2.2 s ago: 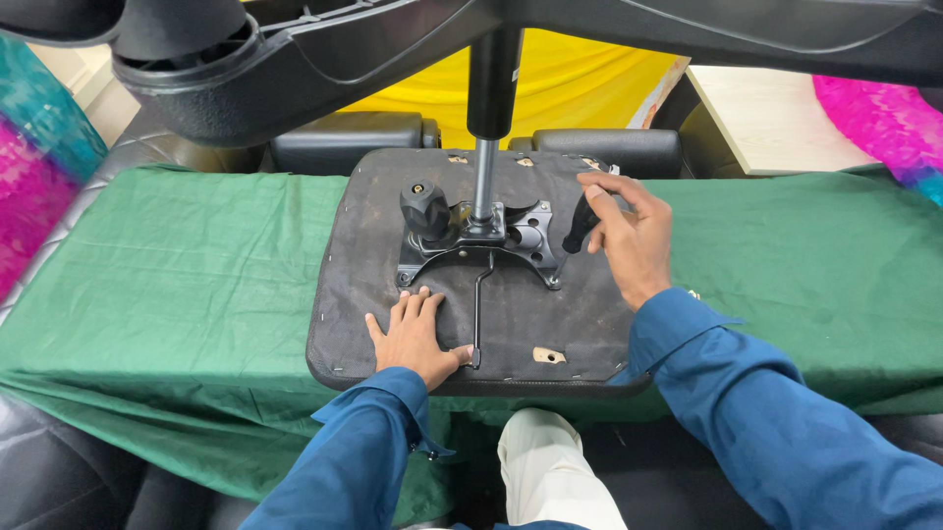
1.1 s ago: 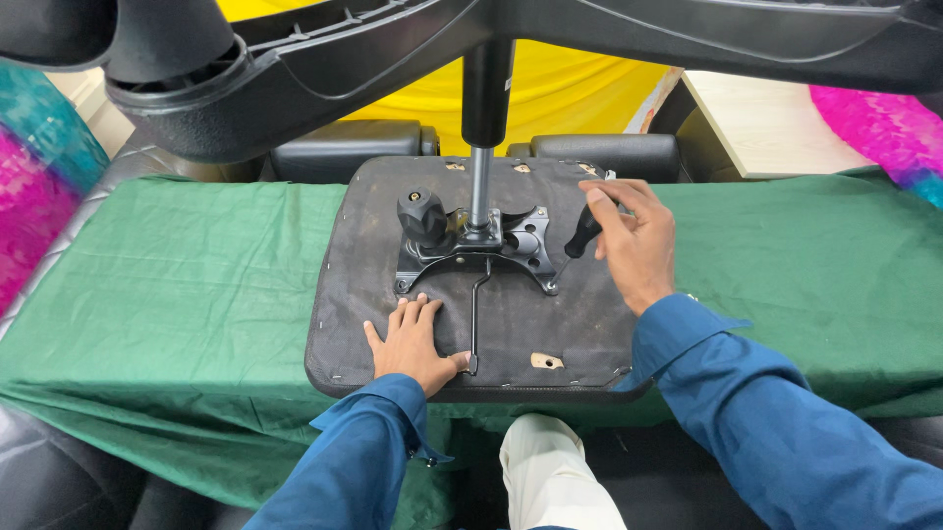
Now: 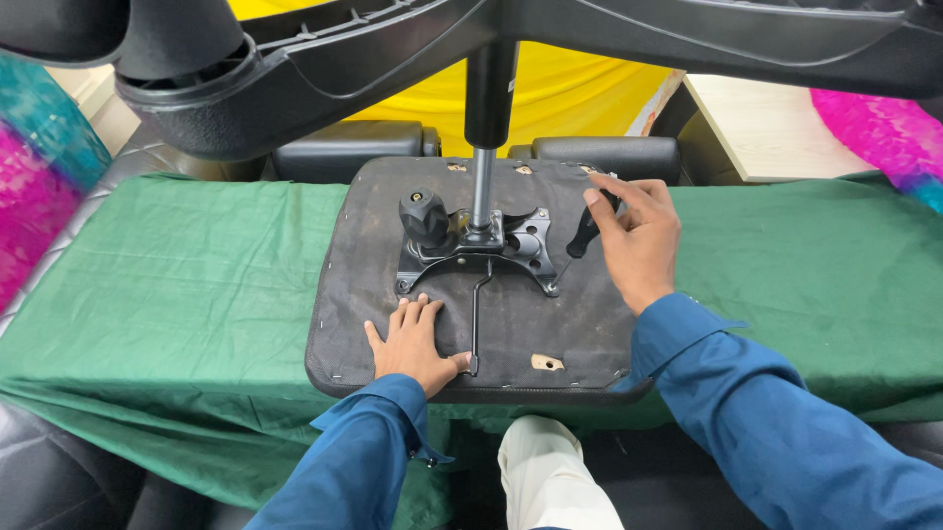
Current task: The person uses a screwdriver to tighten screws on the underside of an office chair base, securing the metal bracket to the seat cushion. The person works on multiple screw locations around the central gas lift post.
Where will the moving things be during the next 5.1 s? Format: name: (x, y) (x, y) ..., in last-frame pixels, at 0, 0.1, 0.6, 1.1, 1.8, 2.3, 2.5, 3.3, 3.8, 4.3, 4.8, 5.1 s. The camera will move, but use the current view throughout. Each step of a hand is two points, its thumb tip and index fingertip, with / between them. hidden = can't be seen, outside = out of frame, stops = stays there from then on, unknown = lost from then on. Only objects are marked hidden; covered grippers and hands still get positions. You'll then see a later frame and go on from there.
right hand: (589, 197)/(595, 175) (596, 200)/(598, 174) (584, 201)/(586, 177) (589, 195)/(593, 179) (604, 200)/(597, 186) (601, 200)/(595, 187) (589, 202)/(595, 188) (590, 206)/(594, 180) (598, 215)/(594, 192) (609, 215)/(609, 191) (609, 215)/(611, 187) (601, 209)/(606, 191)

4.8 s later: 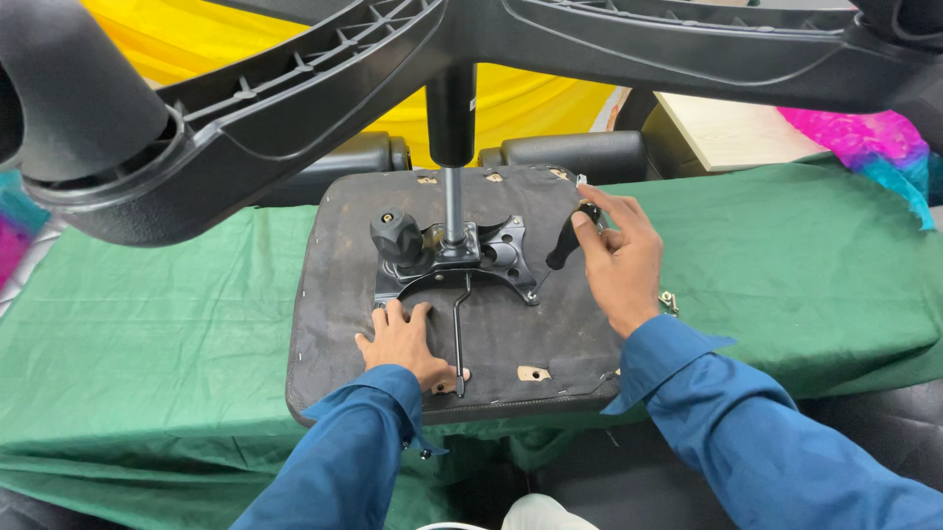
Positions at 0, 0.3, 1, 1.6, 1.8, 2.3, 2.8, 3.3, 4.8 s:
black-handled screwdriver: (561, 250) (563, 254) (562, 250) (571, 246) (609, 230) (583, 266) (576, 264) stops
left hand: (462, 382)/(423, 308) (463, 381)/(423, 308) (460, 379)/(424, 307) (509, 277)/(504, 264) (543, 292)/(540, 270) (533, 307)/(534, 296) stops
right hand: (579, 222)/(579, 194) (571, 216)/(575, 198) (570, 216)/(573, 193) (584, 223)/(594, 184) (637, 207)/(639, 183) (570, 311)/(572, 301) (557, 305)/(561, 293) stops

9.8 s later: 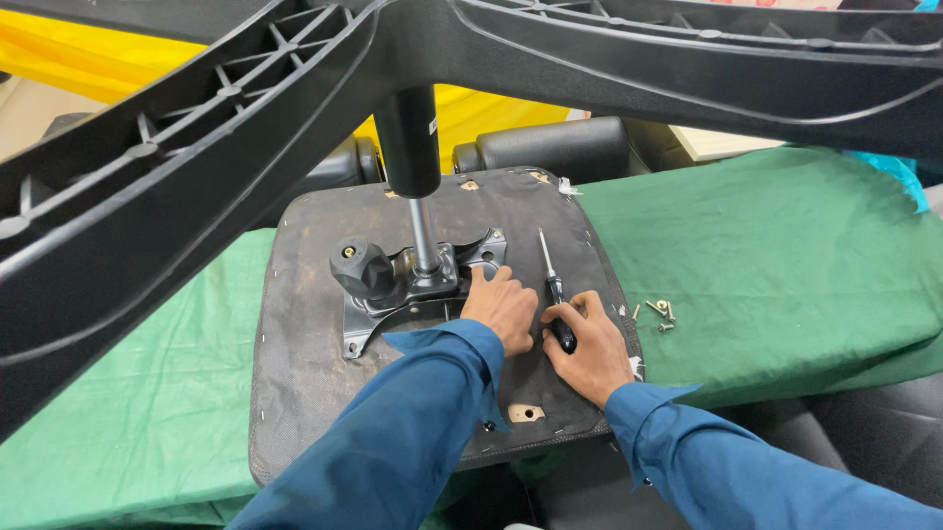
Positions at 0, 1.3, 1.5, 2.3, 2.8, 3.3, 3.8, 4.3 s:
left hand: (520, 335)/(517, 319) (522, 327)/(517, 311) (523, 321)/(516, 311) (520, 315)/(514, 308) (519, 328)/(511, 310) (520, 320)/(509, 305) (519, 327)/(513, 306) (521, 315)/(514, 305)

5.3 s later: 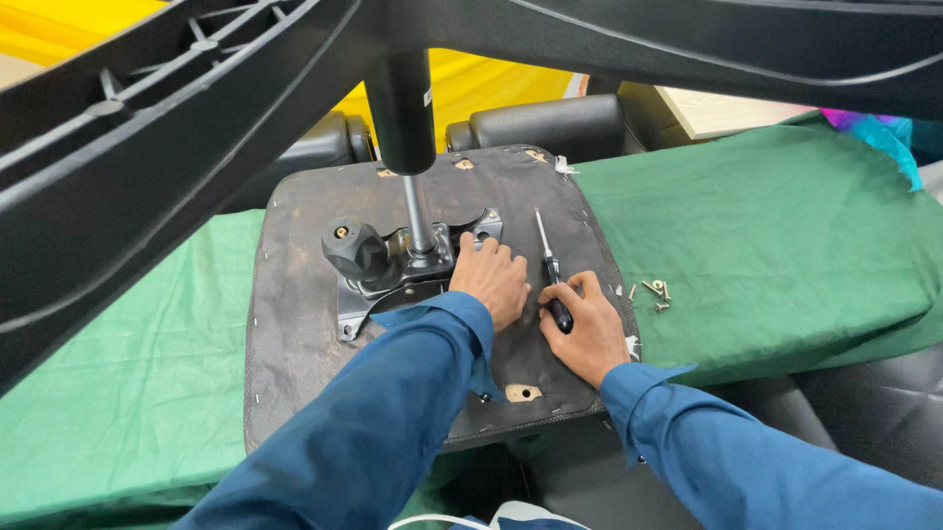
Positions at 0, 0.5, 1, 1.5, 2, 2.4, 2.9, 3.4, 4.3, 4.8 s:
left hand: (520, 294)/(509, 282) (518, 314)/(510, 286) (523, 310)/(514, 284) (523, 315)/(513, 289) (518, 312)/(509, 295) (518, 312)/(511, 294) (517, 306)/(512, 288) (513, 310)/(510, 292) (523, 285)/(513, 282) (540, 288)/(525, 280)

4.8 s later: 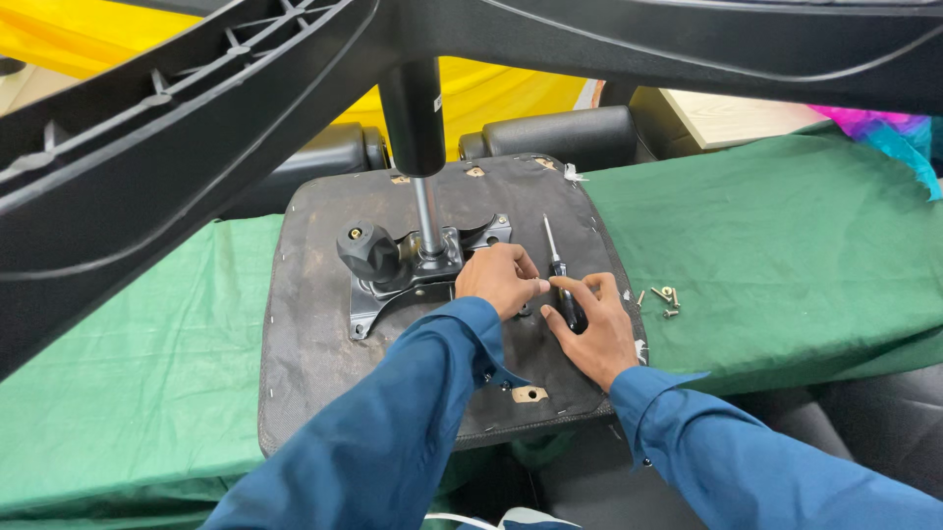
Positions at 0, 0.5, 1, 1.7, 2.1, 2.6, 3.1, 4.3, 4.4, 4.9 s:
black-handled screwdriver: (560, 274) (560, 274) (560, 274) (560, 274) (560, 274) (575, 261) (542, 208) (529, 168) (527, 168) (506, 166)
small metal screw: (547, 283) (566, 276) (690, 294) (686, 303) (690, 311) (690, 311) hidden hidden hidden hidden
left hand: (544, 287)/(530, 281) (556, 286)/(549, 272) (510, 361)/(523, 270) (512, 357)/(520, 293) (513, 356)/(521, 289) (505, 286)/(487, 259) (476, 257)/(411, 203) (455, 253)/(422, 239) stops
right hand: (547, 311)/(554, 283) (566, 285)/(574, 276) (686, 298)/(697, 292) (688, 312)/(700, 303) (613, 285)/(624, 267) (576, 279)/(585, 250) (547, 197)/(568, 143) (523, 167)/(544, 117) (518, 166)/(537, 118) (504, 139)/(501, 113)

